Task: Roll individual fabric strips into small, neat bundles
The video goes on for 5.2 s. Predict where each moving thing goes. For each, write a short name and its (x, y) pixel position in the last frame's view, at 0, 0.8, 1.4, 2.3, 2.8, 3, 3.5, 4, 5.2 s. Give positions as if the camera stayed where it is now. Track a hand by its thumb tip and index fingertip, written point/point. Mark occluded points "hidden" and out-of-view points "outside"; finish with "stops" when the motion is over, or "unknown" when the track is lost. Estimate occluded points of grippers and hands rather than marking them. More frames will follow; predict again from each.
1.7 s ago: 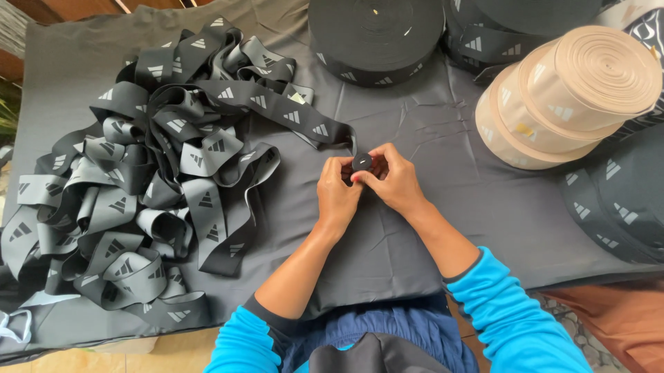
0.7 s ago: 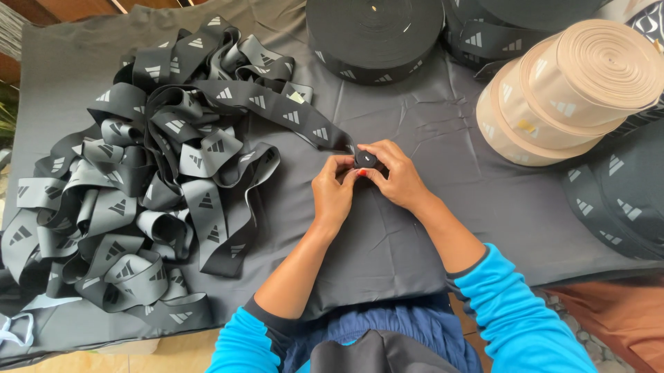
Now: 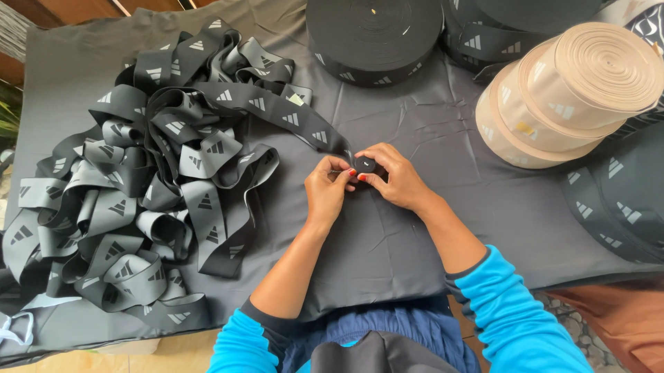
small roll of black logo-printed fabric strip: (364, 165) (364, 162) (359, 163) (358, 162) (367, 157) (368, 157) (362, 163) (358, 162) (340, 155)
left hand: (351, 170)/(348, 168) (357, 171)/(353, 159) (368, 176)/(353, 157) (364, 175)/(350, 161) (353, 173)/(356, 158) (352, 171)/(355, 158) (363, 175)/(355, 156) (363, 174)/(349, 158) (327, 150)/(333, 141)
right hand: (358, 176)/(360, 157) (356, 174)/(360, 153) (358, 178)/(371, 124) (360, 167)/(373, 157) (358, 166)/(372, 147) (359, 168)/(371, 148) (362, 171)/(359, 152) (362, 167)/(360, 150) (369, 172)/(370, 132)

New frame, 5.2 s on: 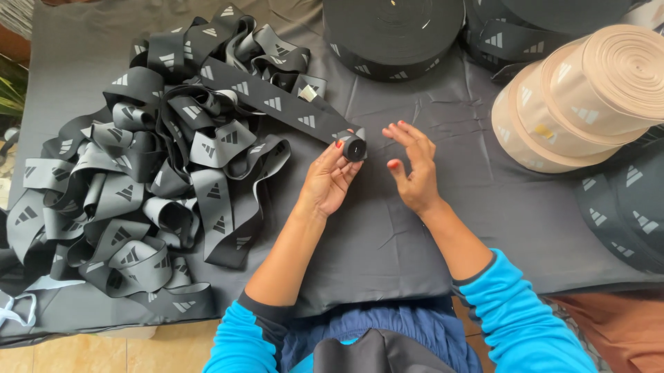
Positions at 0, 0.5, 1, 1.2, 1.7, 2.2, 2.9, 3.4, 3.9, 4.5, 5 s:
small roll of black logo-printed fabric strip: (354, 148) (360, 153) (375, 162) (376, 163) (362, 170) (368, 164) (374, 163) (392, 144) (379, 148) (371, 153) (373, 161)
left hand: (341, 143)/(347, 134) (358, 152)/(350, 136) (375, 174)/(361, 159) (373, 177)/(364, 162) (372, 176)/(361, 163) (375, 177)/(365, 163) (373, 176)/(365, 162) (375, 165)/(353, 134) (371, 164)/(362, 154) (364, 159)/(359, 145) (373, 170)/(366, 153)
right hand: (386, 167)/(388, 127) (395, 159)/(388, 134) (372, 168)/(374, 145) (376, 169)/(372, 150) (351, 195)/(356, 142) (365, 183)/(362, 136) (367, 175)/(368, 149) (402, 139)/(395, 132) (389, 147)/(384, 138) (365, 171)/(371, 151) (377, 175)/(375, 149)

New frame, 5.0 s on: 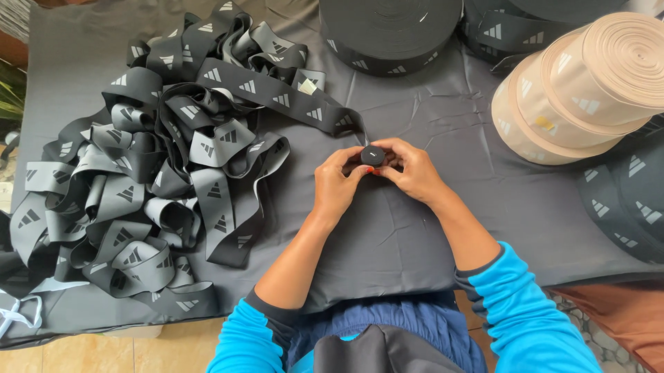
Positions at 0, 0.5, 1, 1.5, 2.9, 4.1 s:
right hand: (377, 171)/(374, 145) (380, 163)/(376, 147) (371, 170)/(374, 145) (364, 171)/(378, 147) (365, 170)/(373, 139) (365, 160)/(372, 139)

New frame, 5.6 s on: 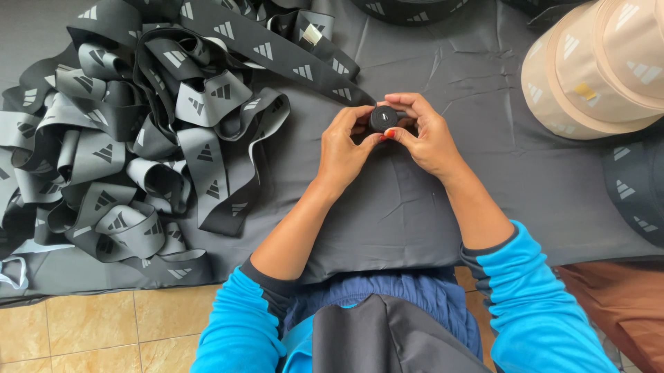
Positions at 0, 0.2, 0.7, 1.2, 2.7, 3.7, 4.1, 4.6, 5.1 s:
small roll of black logo-printed fabric strip: (384, 119) (382, 120) (380, 120) (385, 123) (387, 115) (381, 117) (382, 117) (384, 117) (393, 110)
right hand: (378, 132)/(385, 98) (380, 129)/(385, 98) (366, 136)/(380, 105) (379, 136)/(389, 100) (378, 130)/(389, 94) (380, 143)/(398, 80) (389, 142)/(412, 85) (367, 138)/(406, 87) (377, 126)/(398, 94)

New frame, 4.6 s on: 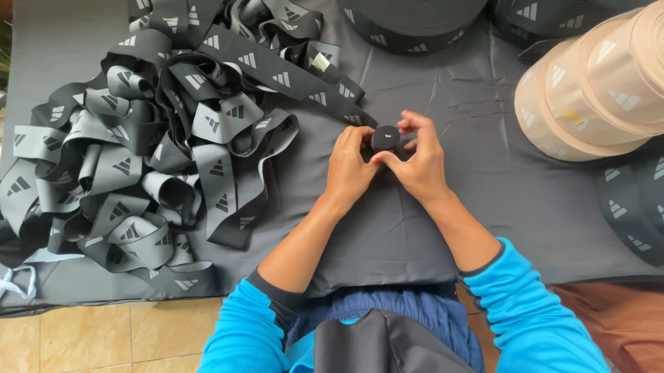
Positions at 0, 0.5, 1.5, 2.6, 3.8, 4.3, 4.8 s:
small roll of black logo-printed fabric strip: (385, 139) (394, 132) (390, 136) (386, 144) (379, 139) (381, 137) (401, 129)
left hand: (388, 159)/(374, 135) (384, 157)/(382, 134) (379, 149)/(378, 132) (367, 145)/(377, 134) (391, 158)/(370, 133) (384, 155)/(371, 133) (384, 152)/(387, 134)
right hand: (370, 157)/(406, 112) (379, 147)/(398, 118) (377, 152)/(384, 120) (378, 161)/(382, 124) (376, 159)/(400, 102) (371, 149)/(394, 125) (380, 141)/(397, 110)

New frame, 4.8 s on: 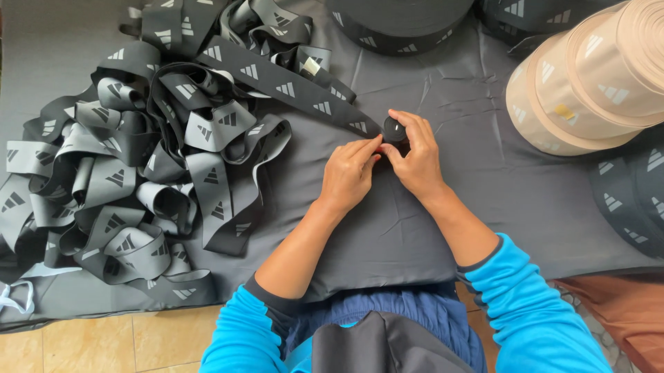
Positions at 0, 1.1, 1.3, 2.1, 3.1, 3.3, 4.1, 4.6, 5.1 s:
small roll of black logo-printed fabric strip: (394, 131) (382, 138) (381, 139) (378, 142) (379, 139) (379, 139) (367, 144) stops
left hand: (378, 153)/(381, 136) (370, 147)/(363, 127) (358, 143)/(362, 114) (353, 150)/(338, 135) (379, 156)/(365, 137) (381, 156)/(366, 137) (380, 160)/(363, 134) (379, 160)/(362, 136) (379, 157)/(357, 137)
right hand: (374, 143)/(389, 111) (371, 155)/(373, 125) (371, 155)/(373, 126) (371, 158)/(371, 127) (376, 153)/(374, 121) (379, 151)/(378, 124) (370, 170)/(364, 124) (374, 158)/(369, 118) (363, 154)/(379, 128)

